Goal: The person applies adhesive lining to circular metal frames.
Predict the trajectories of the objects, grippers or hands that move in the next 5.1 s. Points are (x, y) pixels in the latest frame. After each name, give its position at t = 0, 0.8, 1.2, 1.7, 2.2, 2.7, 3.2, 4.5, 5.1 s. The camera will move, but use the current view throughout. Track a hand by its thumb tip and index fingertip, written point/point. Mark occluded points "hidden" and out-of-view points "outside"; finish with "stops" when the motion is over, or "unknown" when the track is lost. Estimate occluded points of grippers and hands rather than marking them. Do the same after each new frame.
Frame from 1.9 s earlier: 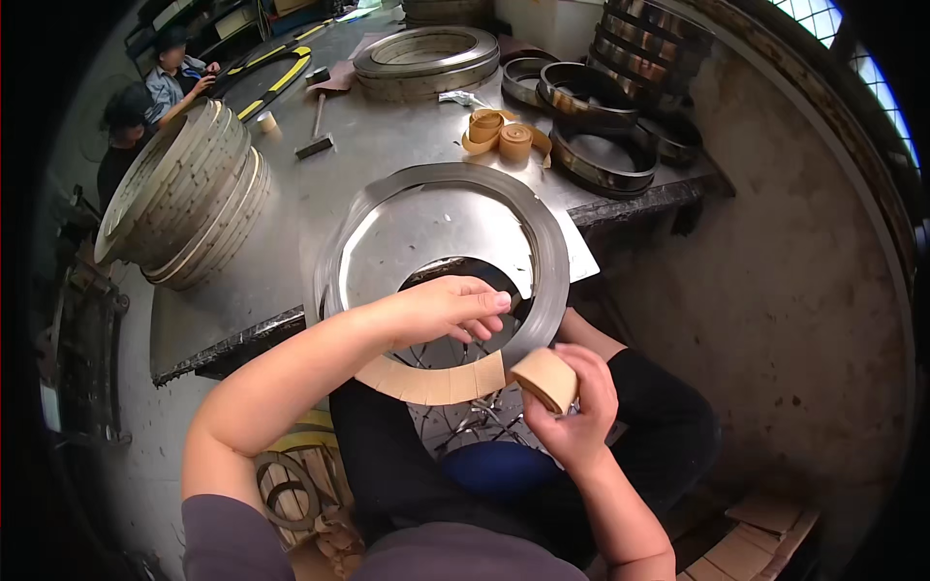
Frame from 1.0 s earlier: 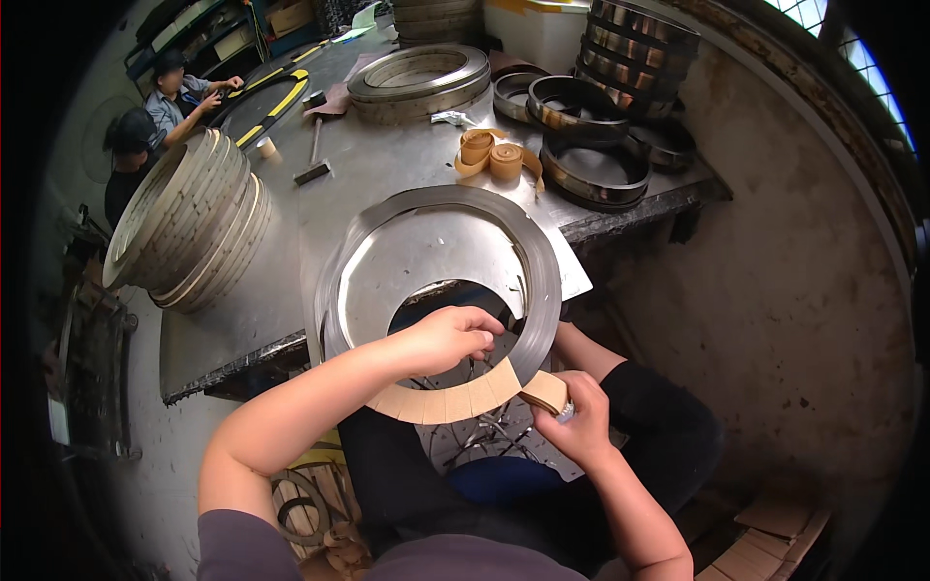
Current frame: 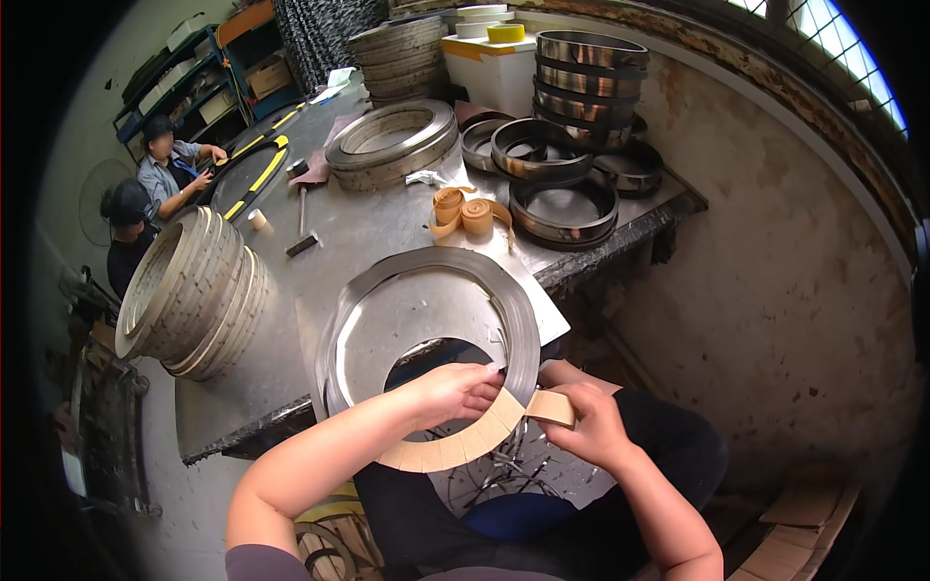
roll of tan paper tape: (551, 408) (522, 377) (517, 378) (475, 441) (454, 423) (467, 433) (467, 410) (478, 398) (514, 398)
left hand: (495, 370)/(507, 382) (525, 381)/(543, 391) (521, 374)/(545, 391) (468, 454)/(481, 458) (444, 418)/(465, 403) (451, 407)/(465, 399) (476, 432)/(474, 392) (461, 392)/(474, 380) (493, 382)/(499, 378)
right hand: (544, 425)/(547, 396) (448, 280)/(443, 234) (410, 274)/(393, 250) (470, 274)/(466, 243) (591, 306)/(593, 291) (467, 457)/(482, 434) (466, 423)/(478, 397) (525, 430)/(533, 408) (502, 412)/(512, 379)

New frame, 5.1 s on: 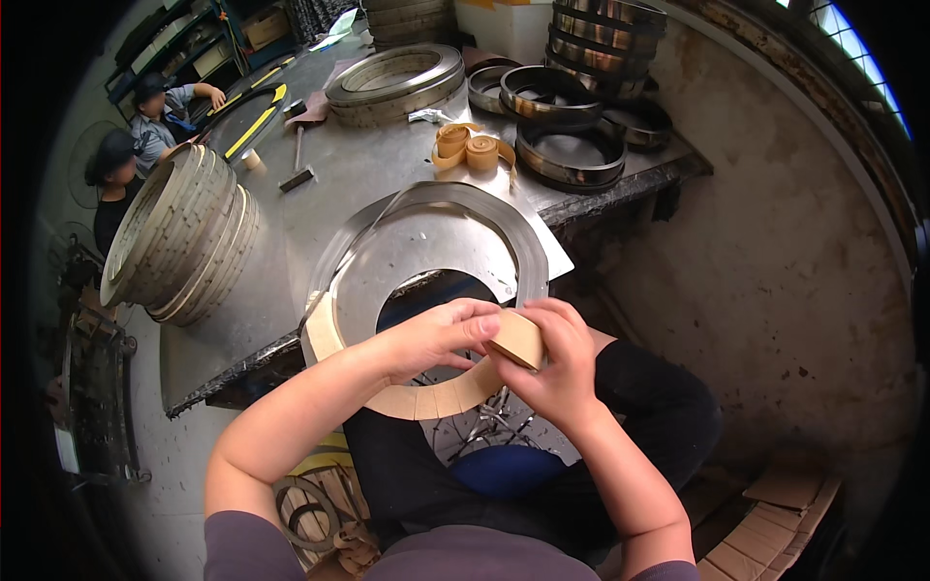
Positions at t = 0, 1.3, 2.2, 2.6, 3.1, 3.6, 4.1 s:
large metal ring partly wrapped in tan tape: (429, 299) (429, 299) (422, 296) (422, 304) (411, 298) (407, 302) (404, 305)
roll of tan paper tape: (516, 337) (482, 319) (505, 295) (524, 303) (518, 314) (476, 379) (457, 362)
left hand: (497, 315)/(499, 317) (472, 312)/(476, 299) (513, 283)/(539, 309) (528, 295)/(553, 323) (523, 299)/(548, 340) (472, 388)/(485, 404) (448, 351)/(468, 348)
right hand: (502, 351)/(517, 315) (526, 327)/(536, 294) (502, 320)/(504, 274) (466, 214)/(461, 168) (431, 206)/(424, 181) (456, 186)/(458, 181) (586, 295)/(587, 299)

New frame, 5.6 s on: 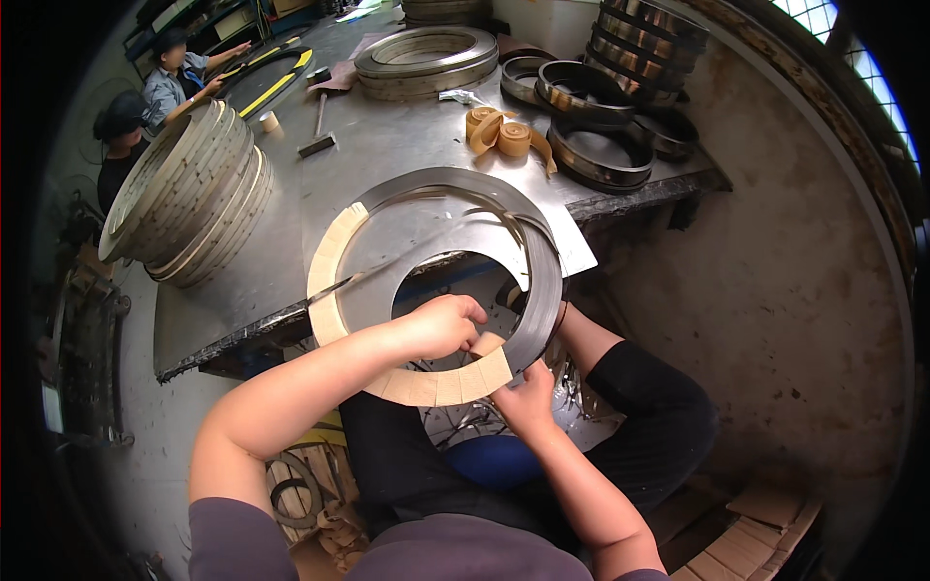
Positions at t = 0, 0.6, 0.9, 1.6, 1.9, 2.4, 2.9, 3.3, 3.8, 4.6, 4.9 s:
roll of tan paper tape: (490, 349) (489, 316) (488, 328) (497, 308) (497, 318) (565, 321) (497, 308) (576, 327) (528, 289) (542, 297) (550, 299)
left hand: (470, 329)/(483, 320) (485, 320)/(495, 313) (479, 314)/(492, 311) (517, 301)/(520, 299) (487, 305)/(498, 293) (504, 273)/(514, 297) (481, 300)/(499, 293) (523, 284)/(539, 313) (540, 273)/(558, 302) (558, 283)/(573, 311) (561, 290)/(564, 310)
right hand: (488, 373)/(501, 354) (501, 344)/(526, 297) (503, 358)/(515, 333) (490, 327)/(504, 285) (536, 355)/(541, 329) (559, 338)/(566, 306) (556, 330)/(559, 308) (579, 347)/(579, 313) (516, 241)/(509, 197) (481, 165)/(491, 166) (430, 170)/(431, 172)

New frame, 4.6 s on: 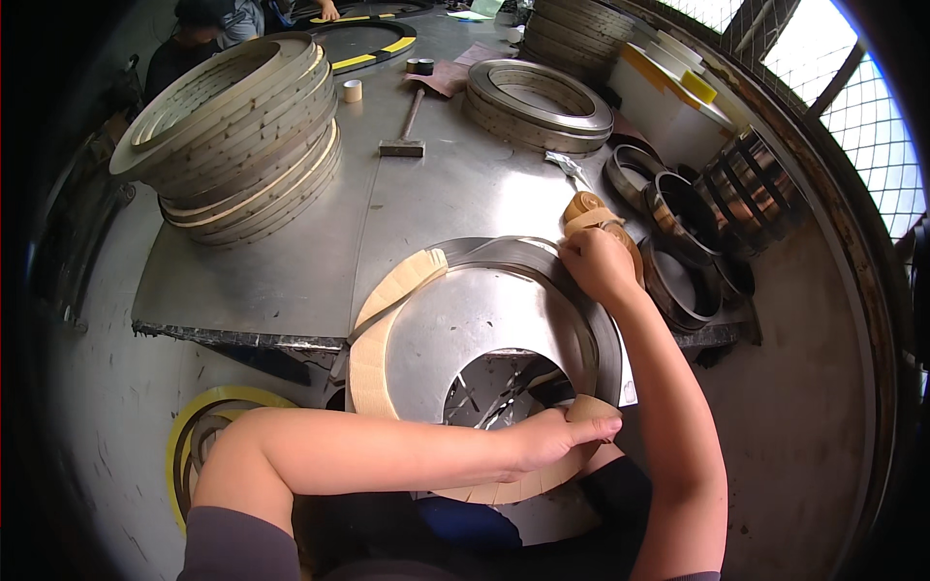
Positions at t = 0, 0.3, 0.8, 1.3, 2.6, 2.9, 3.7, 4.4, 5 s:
roll of tan paper tape: (593, 420) (593, 418) (596, 419) (592, 427) (490, 444) (541, 465) (541, 490) (516, 418) (554, 420)
left hand: (621, 420)/(610, 436) (616, 423)/(595, 426) (617, 420)/(599, 422) (622, 423)/(611, 450) (489, 416)/(493, 408) (547, 453)/(534, 427) (518, 412)/(519, 403) (509, 410)/(520, 398) (579, 427)/(568, 411)
right hand: (566, 251)/(572, 253) (515, 234)/(512, 234) (476, 244)/(479, 240) (492, 266)/(487, 237) (478, 469)/(505, 449) (521, 468)/(555, 452) (529, 492)/(549, 477) (523, 454)/(536, 436) (539, 434)/(570, 404)

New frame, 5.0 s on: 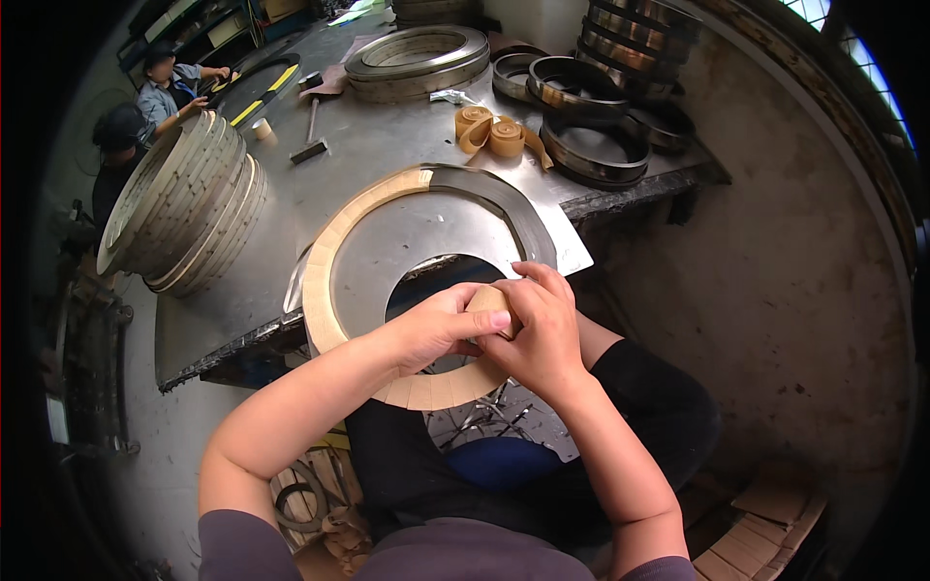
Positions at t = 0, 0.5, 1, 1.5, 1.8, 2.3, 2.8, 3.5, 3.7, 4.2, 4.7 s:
roll of tan paper tape: (490, 311) (488, 319) (501, 299) (499, 318) (576, 315) (529, 294) (534, 300) (462, 370) (454, 348) (499, 413) (470, 330)
left hand: (503, 304)/(512, 301) (473, 306)/(483, 297) (495, 275)/(509, 293) (489, 311)/(502, 304) (504, 266)/(527, 307) (529, 282)/(551, 305) (538, 288)/(558, 323) (459, 374)/(460, 373) (444, 329)/(458, 328) (463, 333)/(463, 323) (464, 340)/(472, 323)
right hand: (483, 330)/(496, 289) (497, 346)/(507, 321) (495, 317)/(501, 282) (514, 345)/(514, 314) (570, 337)/(571, 301) (510, 221)/(524, 175) (430, 193)/(416, 167) (580, 243)/(588, 226) (514, 362)/(521, 342) (488, 416)/(502, 394) (512, 373)/(530, 356)

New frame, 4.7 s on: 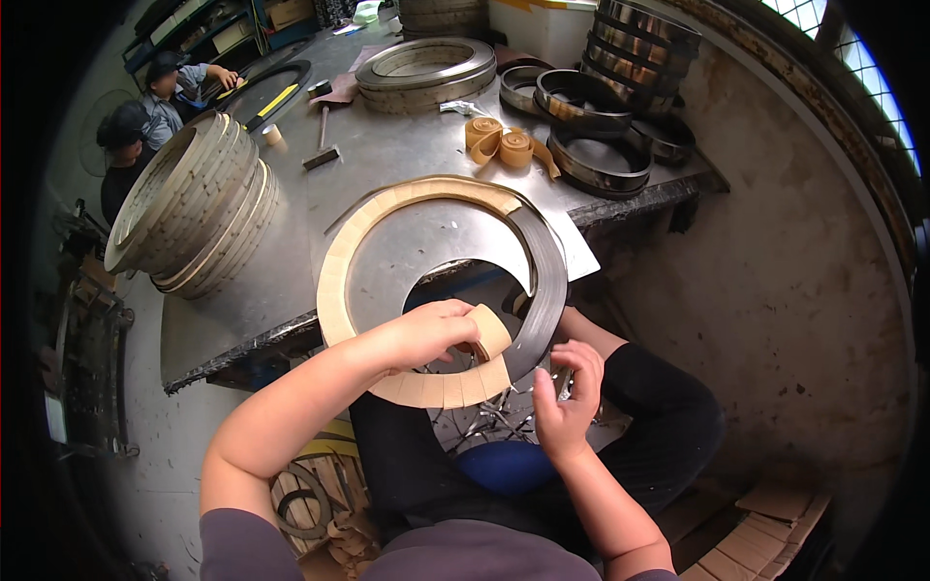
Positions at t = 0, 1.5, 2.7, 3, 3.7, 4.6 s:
roll of tan paper tape: (487, 331) (559, 373) (524, 303) (503, 308) (543, 297) (533, 312)
left hand: (482, 340)/(488, 326) (498, 309)/(500, 313) (514, 274)/(525, 302) (497, 297)/(508, 305) (531, 274)/(555, 301) (540, 304)/(558, 333)
right hand: (527, 373)/(545, 356) (548, 381)/(559, 356) (523, 323)/(529, 291) (558, 319)/(568, 295) (543, 313)/(547, 276) (472, 201)/(475, 172)

